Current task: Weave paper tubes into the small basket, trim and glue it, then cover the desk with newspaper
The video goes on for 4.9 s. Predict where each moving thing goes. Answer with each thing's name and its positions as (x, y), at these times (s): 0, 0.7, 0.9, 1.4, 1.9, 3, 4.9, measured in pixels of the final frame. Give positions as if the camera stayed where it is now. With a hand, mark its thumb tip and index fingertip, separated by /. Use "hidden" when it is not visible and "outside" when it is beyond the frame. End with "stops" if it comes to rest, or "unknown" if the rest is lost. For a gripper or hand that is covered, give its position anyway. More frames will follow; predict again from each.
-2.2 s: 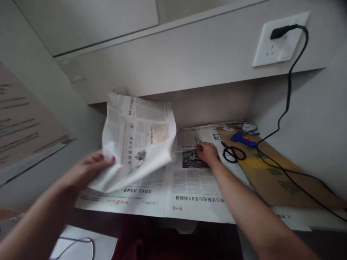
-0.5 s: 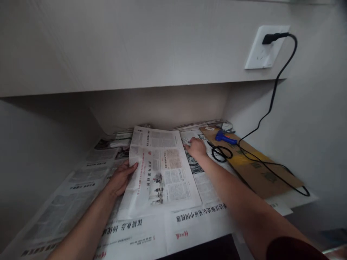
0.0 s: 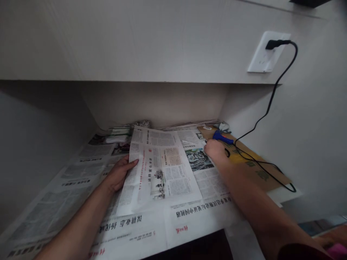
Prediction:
folded newspaper sheet: (160, 166) (160, 165) (163, 165) (161, 168) (146, 153) (161, 161) (158, 162)
small woven paper basket: (142, 124) (142, 124) (142, 124) (142, 124) (142, 124) (142, 124) (125, 125)
left hand: (141, 163)/(140, 155) (140, 164)/(140, 156) (139, 162)/(140, 155) (137, 159)/(141, 155) (120, 151)/(128, 147) (122, 155)/(117, 151) (125, 159)/(125, 153)
right hand: (205, 146)/(207, 146) (196, 145)/(196, 145) (195, 147)/(197, 148) (181, 149)/(183, 150) (196, 132)/(193, 138) (177, 134)/(180, 129) (122, 127)/(126, 125)

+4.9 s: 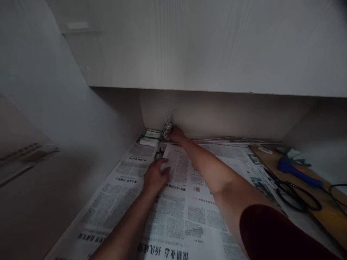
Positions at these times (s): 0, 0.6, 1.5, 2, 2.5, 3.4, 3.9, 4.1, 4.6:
folded newspaper sheet: (202, 181) (203, 182) (202, 185) (203, 184) (197, 182) (197, 185) (199, 176) (202, 168) (214, 239)
left hand: (167, 167)/(167, 160) (167, 165)/(166, 156) (167, 168)/(167, 158) (167, 167)/(168, 157) (160, 163)/(159, 157) (161, 164)/(160, 157) (161, 162)/(159, 157) (151, 153)/(155, 156) (172, 172)/(166, 161)
right hand: (166, 132)/(168, 129) (218, 163)/(216, 163) (233, 177)/(232, 172) (239, 176)/(237, 168) (253, 171)/(249, 167) (236, 182)/(232, 175) (242, 179)/(235, 179) (259, 175)/(246, 168) outside

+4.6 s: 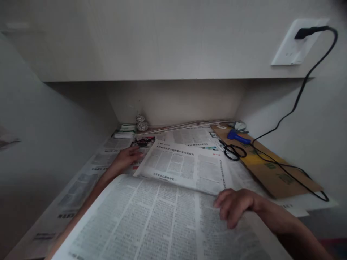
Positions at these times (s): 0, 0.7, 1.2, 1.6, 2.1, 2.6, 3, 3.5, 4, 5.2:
folded newspaper sheet: (173, 188) (174, 189) (165, 168) (168, 162) (169, 161) (168, 163) (173, 159) (174, 162) (175, 159) (173, 160)
left hand: (145, 154)/(141, 148) (156, 167)/(155, 158) (133, 141)/(131, 137) (139, 133)/(135, 130) (162, 203)/(169, 177) (170, 243)/(178, 207) (181, 239)/(181, 202) (176, 221)/(177, 189) (169, 184)/(163, 164) (164, 230)/(168, 204)
right hand: (244, 225)/(233, 230) (237, 230)/(229, 235) (226, 189)/(216, 180) (214, 194)/(207, 184) (212, 192)/(204, 181) (225, 211)/(211, 184) (225, 202)/(213, 180) (227, 213)/(217, 189) (229, 198)/(220, 181) (225, 205)/(217, 198)

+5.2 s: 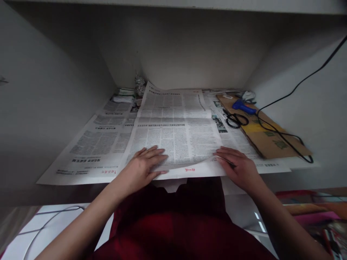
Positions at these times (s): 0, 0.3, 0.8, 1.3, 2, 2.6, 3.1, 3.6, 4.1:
left hand: (164, 173)/(168, 157) (166, 175)/(168, 155) (167, 174)/(168, 155) (124, 164)/(126, 147) (103, 140)/(100, 130) (104, 139)/(105, 133) (103, 139)/(104, 133) (113, 134)/(111, 127) (122, 124)/(117, 117)
right hand: (220, 159)/(213, 154) (221, 160)/(216, 154) (222, 165)/(213, 154) (212, 166)/(202, 157) (213, 166)/(202, 157) (215, 168)/(202, 156) (216, 165)/(210, 148) (223, 142)/(223, 131) (220, 141)/(222, 128)

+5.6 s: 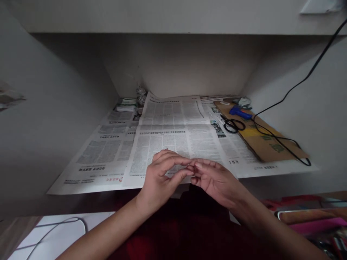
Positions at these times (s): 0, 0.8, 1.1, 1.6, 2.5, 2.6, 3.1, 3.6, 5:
left hand: (193, 171)/(192, 163) (178, 180)/(180, 183) (166, 204)/(166, 208) unknown
right hand: (195, 163)/(190, 164) (187, 187)/(180, 189) (212, 179)/(212, 180) (237, 172)/(234, 167) (228, 177)/(224, 168) (228, 177)/(224, 168) (226, 173)/(222, 169) (225, 173)/(222, 167) (223, 175)/(218, 169)

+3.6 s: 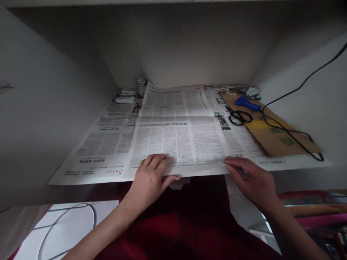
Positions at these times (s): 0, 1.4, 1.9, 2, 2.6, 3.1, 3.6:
right hand: (229, 167)/(225, 161) (226, 169)/(221, 163) (226, 169)/(221, 163) (225, 169)/(220, 163) (223, 169)/(218, 163) stops

